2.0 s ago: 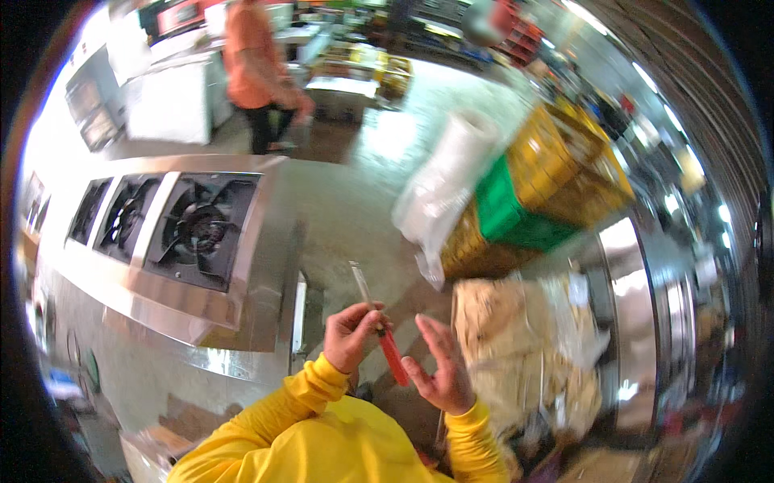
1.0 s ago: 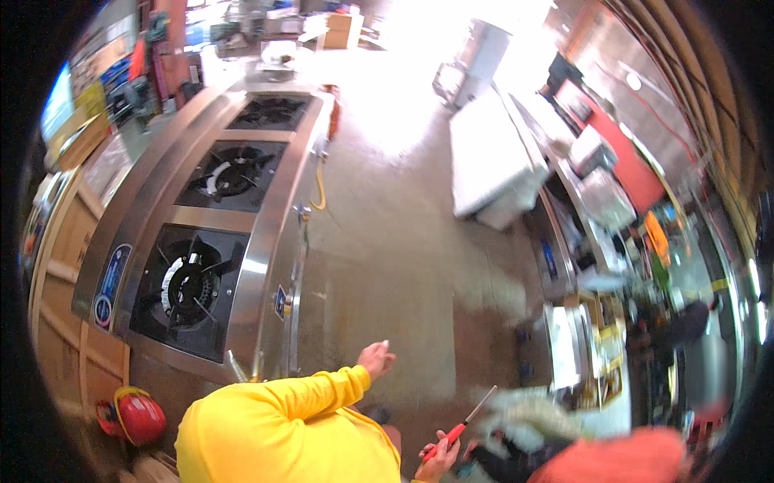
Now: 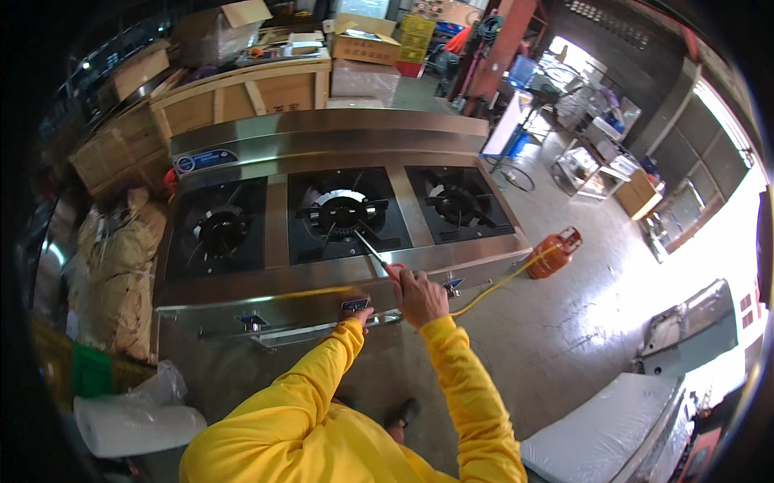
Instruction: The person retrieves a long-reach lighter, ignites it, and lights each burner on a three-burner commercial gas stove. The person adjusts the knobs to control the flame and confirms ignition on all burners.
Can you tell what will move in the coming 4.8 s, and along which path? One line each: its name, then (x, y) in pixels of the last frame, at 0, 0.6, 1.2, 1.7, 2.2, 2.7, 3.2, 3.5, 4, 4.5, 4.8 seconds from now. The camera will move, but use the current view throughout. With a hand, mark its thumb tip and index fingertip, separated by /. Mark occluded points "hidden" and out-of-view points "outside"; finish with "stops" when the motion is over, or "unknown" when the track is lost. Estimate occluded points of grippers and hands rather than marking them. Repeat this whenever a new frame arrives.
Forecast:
red long-reach lighter: (387, 267) (384, 248) (380, 244) (377, 244) (388, 245) (441, 356) (453, 350) stops
left hand: (372, 309)/(361, 314) (368, 306)/(359, 312) (362, 312)/(355, 318) (363, 311)/(354, 316) (360, 309)/(355, 315) (363, 306)/(355, 313) (363, 305)/(354, 311) (360, 305)/(355, 313) (356, 304)/(353, 313) (361, 308)/(355, 314) (362, 308)/(353, 314)
right hand: (395, 281)/(405, 276) (394, 260)/(403, 255) (394, 253)/(397, 251) (387, 256)/(394, 248) (398, 258)/(404, 250) (450, 373)/(450, 361) (461, 368)/(461, 358) (455, 372)/(456, 362) stops

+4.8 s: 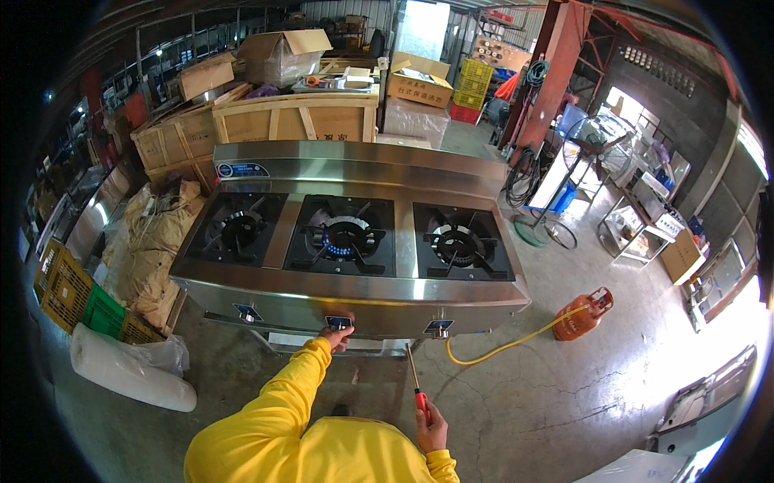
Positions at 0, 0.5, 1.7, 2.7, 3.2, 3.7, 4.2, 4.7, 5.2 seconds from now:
red long-reach lighter: (418, 391) (419, 391) (363, 266) (388, 338) (464, 431) (486, 290) (488, 277) stops
left hand: (353, 330)/(346, 333) (350, 329)/(338, 331) (350, 323)/(341, 327) (352, 333)/(339, 334) (343, 329)/(343, 337) (443, 345)/(423, 344) (431, 338)/(420, 339) (435, 336)/(430, 340) (437, 336)/(430, 340)
right hand: (419, 411)/(426, 402) (419, 411)/(426, 401) (367, 280)/(376, 273) (395, 364)/(402, 345) (453, 445)/(462, 439) (493, 305)/(499, 301) (493, 289)/(500, 287) (494, 283)/(495, 284) (492, 279)/(497, 279)

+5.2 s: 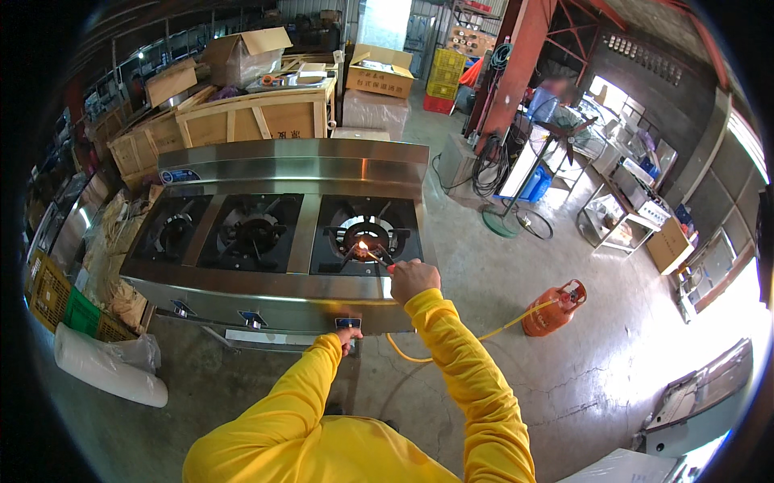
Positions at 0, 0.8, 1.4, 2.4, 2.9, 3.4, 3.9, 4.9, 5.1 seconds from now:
red long-reach lighter: (389, 267) (426, 273) (428, 339) (423, 354) (421, 350) (398, 290) (384, 270) (386, 271) (391, 267)
right hand: (394, 275)/(403, 274) (432, 292)/(440, 284) (429, 359)/(433, 350) (425, 373)/(425, 364) (422, 370)/(423, 361) (404, 305)/(411, 301) (388, 279)/(398, 277) (390, 279)/(400, 278) (398, 277)/(405, 277)

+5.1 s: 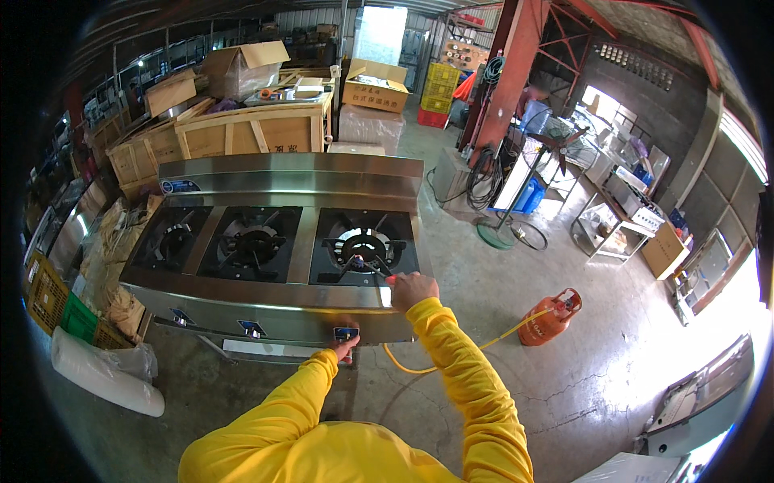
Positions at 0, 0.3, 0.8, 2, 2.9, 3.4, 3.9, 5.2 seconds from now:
red long-reach lighter: (388, 278) (382, 281) (383, 283) (421, 431) (291, 366) (191, 265) (184, 259) (184, 259)
left hand: (360, 337)/(354, 344) (360, 336)/(353, 346) (360, 337)/(354, 345) (370, 343)/(356, 342) (212, 357)/(200, 356) (214, 329)/(207, 324) unknown
right hand: (394, 287)/(401, 287) (390, 288)/(396, 289) (387, 294)/(397, 291) (413, 445)/(418, 440) (288, 388)/(296, 375) (194, 277)/(202, 270) (186, 272)/(196, 263) (188, 267)/(195, 260)

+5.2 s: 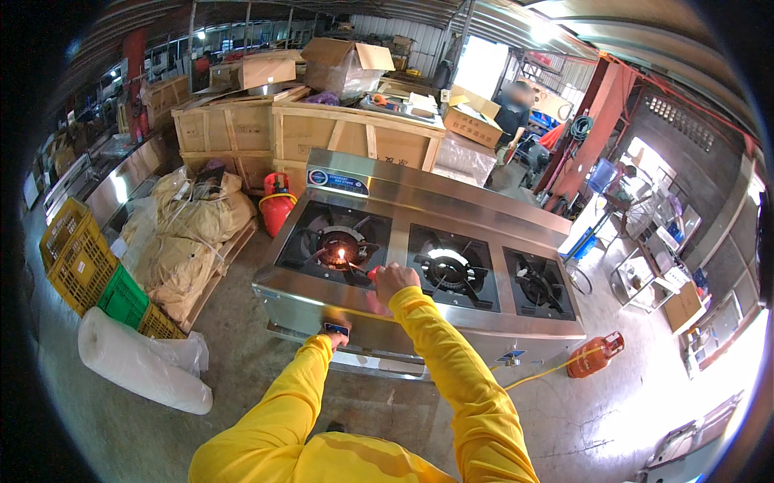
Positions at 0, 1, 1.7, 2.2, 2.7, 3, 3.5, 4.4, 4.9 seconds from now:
red long-reach lighter: (371, 274) (401, 308) (438, 396) (472, 339) (472, 307) (471, 307) (470, 305) (486, 365) (460, 431)
right hand: (380, 284)/(386, 277) (404, 333)/(411, 317) (432, 414)/(441, 404) (475, 352)/(481, 349) (475, 317)/(482, 316) (473, 316)/(480, 316) (472, 315)/(478, 315) (481, 382)/(490, 373) (454, 444)/(460, 439)

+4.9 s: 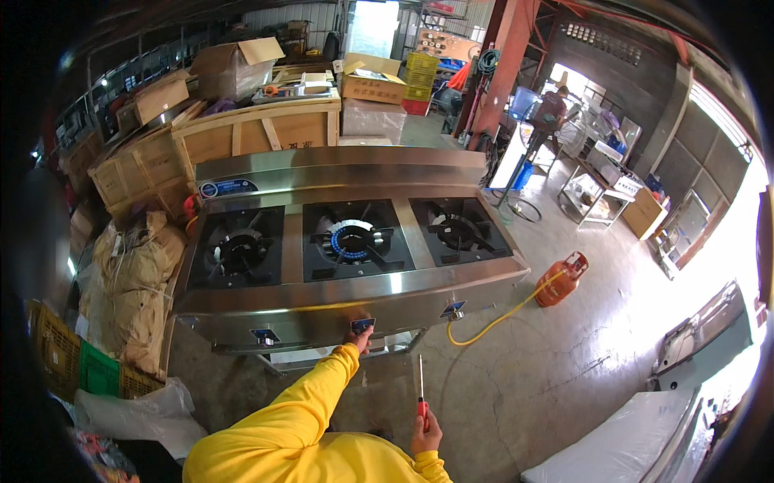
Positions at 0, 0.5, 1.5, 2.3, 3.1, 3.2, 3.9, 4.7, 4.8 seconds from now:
red long-reach lighter: (421, 402) (415, 397) (442, 284) (437, 285) (395, 230) (395, 229) (379, 235) (455, 356) (453, 376)
left hand: (372, 326)/(369, 334) (372, 327)/(367, 333) (372, 328)/(369, 332) (368, 335)/(353, 337) stops
right hand: (419, 417)/(425, 410) (415, 413)/(420, 404) (446, 304)/(450, 294) (443, 302)/(445, 289) (409, 232)/(409, 227) (408, 231)/(408, 225) (391, 238)/(388, 234) (464, 366)/(464, 352) (462, 387)/(462, 375)

